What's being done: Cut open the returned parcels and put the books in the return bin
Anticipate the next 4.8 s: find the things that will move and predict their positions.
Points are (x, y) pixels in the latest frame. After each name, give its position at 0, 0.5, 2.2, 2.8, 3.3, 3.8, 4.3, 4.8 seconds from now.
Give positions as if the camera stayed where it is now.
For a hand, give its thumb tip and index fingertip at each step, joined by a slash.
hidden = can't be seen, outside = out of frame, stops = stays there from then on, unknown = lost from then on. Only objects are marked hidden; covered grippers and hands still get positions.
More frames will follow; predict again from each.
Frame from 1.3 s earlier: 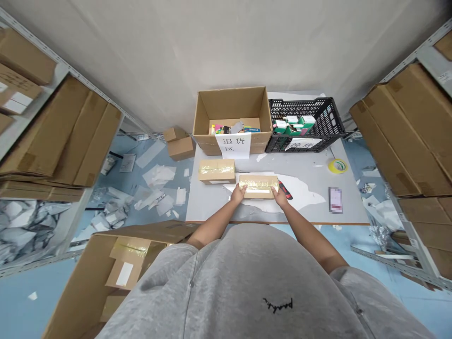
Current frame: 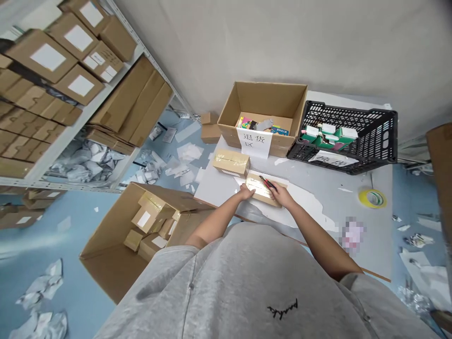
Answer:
red and black utility knife: (268, 185) (257, 189) (283, 197) (295, 206) (289, 195) (290, 196) (283, 207) (281, 204)
right hand: (270, 188)/(267, 184) (256, 188)/(254, 184) (284, 200)/(278, 195) (295, 208)/(293, 205) (279, 197)/(287, 195) (279, 197)/(287, 195) (286, 202)/(282, 202) (284, 199)/(282, 201)

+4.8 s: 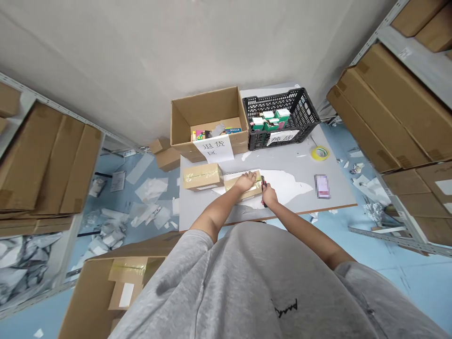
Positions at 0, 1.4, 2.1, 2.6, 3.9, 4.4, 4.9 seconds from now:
red and black utility knife: (263, 190) (266, 175) (273, 188) stops
left hand: (256, 182)/(256, 174) (264, 194)/(257, 183) (267, 187)/(260, 183) (265, 188)/(262, 184) (261, 185)/(261, 186) stops
right hand: (264, 185)/(263, 188) (258, 180)/(265, 178) (271, 187)/(269, 180) (270, 187)/(268, 182) stops

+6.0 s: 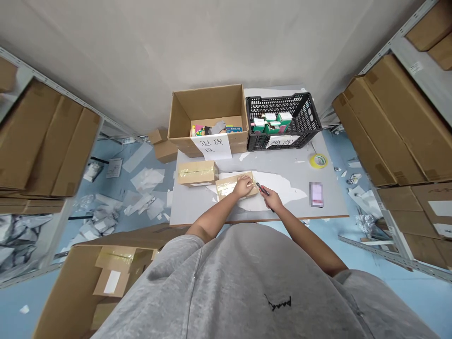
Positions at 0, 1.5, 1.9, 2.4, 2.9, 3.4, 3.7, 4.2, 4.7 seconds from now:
red and black utility knife: (265, 193) hidden (265, 189) (260, 186) (263, 191) (266, 180) stops
left hand: (253, 185)/(252, 185) (253, 195)/(250, 186) (248, 197)/(250, 176) (247, 177)/(235, 171) (234, 181)/(229, 174) (242, 188)/(229, 178) (240, 184)/(234, 175) (240, 184)/(237, 174) (243, 185)/(240, 173)

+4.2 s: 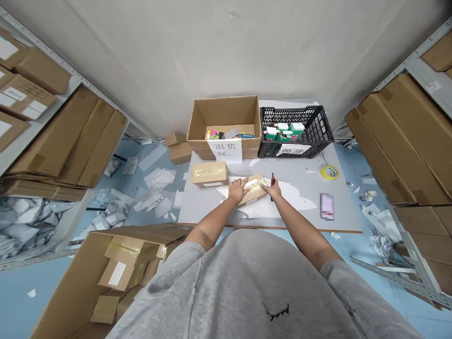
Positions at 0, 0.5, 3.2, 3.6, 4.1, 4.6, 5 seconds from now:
red and black utility knife: (273, 184) (273, 185) hidden (273, 187) (273, 192) (273, 196) (272, 198)
left hand: (250, 188)/(247, 179) (253, 190)/(250, 178) (263, 200)/(260, 185) (266, 194)/(259, 187) (267, 196)/(260, 187) (265, 193)/(260, 191) (266, 192)/(260, 191)

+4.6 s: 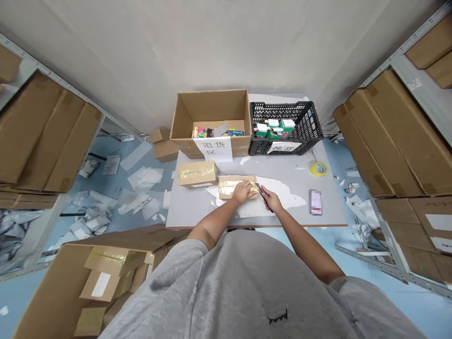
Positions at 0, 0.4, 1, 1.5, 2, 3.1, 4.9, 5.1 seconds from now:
red and black utility knife: (264, 196) (264, 199) (271, 189) (269, 191) (266, 193) stops
left hand: (257, 194)/(252, 191) (257, 193)/(252, 191) (244, 188)/(244, 181) (237, 200)/(237, 184) (235, 197)/(233, 189) (224, 173)/(223, 167) (221, 188)/(227, 176) (226, 190)/(227, 175)
right hand: (262, 194)/(262, 188) (262, 197)/(261, 190) (270, 194)/(272, 188) (264, 188)/(264, 180) (247, 194)/(249, 190) (249, 193)/(252, 182) (262, 183)/(269, 174) (260, 188)/(260, 174)

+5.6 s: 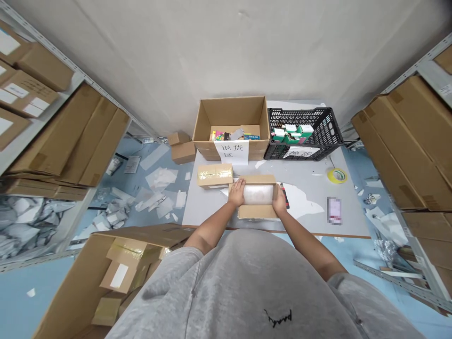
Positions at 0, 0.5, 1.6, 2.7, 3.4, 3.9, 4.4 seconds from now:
left hand: (241, 196)/(246, 181) (245, 190)/(248, 182) (252, 196)/(252, 190) (254, 195)/(253, 187) (253, 194)/(257, 190) unknown
right hand: (276, 200)/(278, 184) (276, 201)/(278, 181) (264, 210)/(271, 182) (264, 211)/(271, 182) (264, 210)/(273, 182) stops

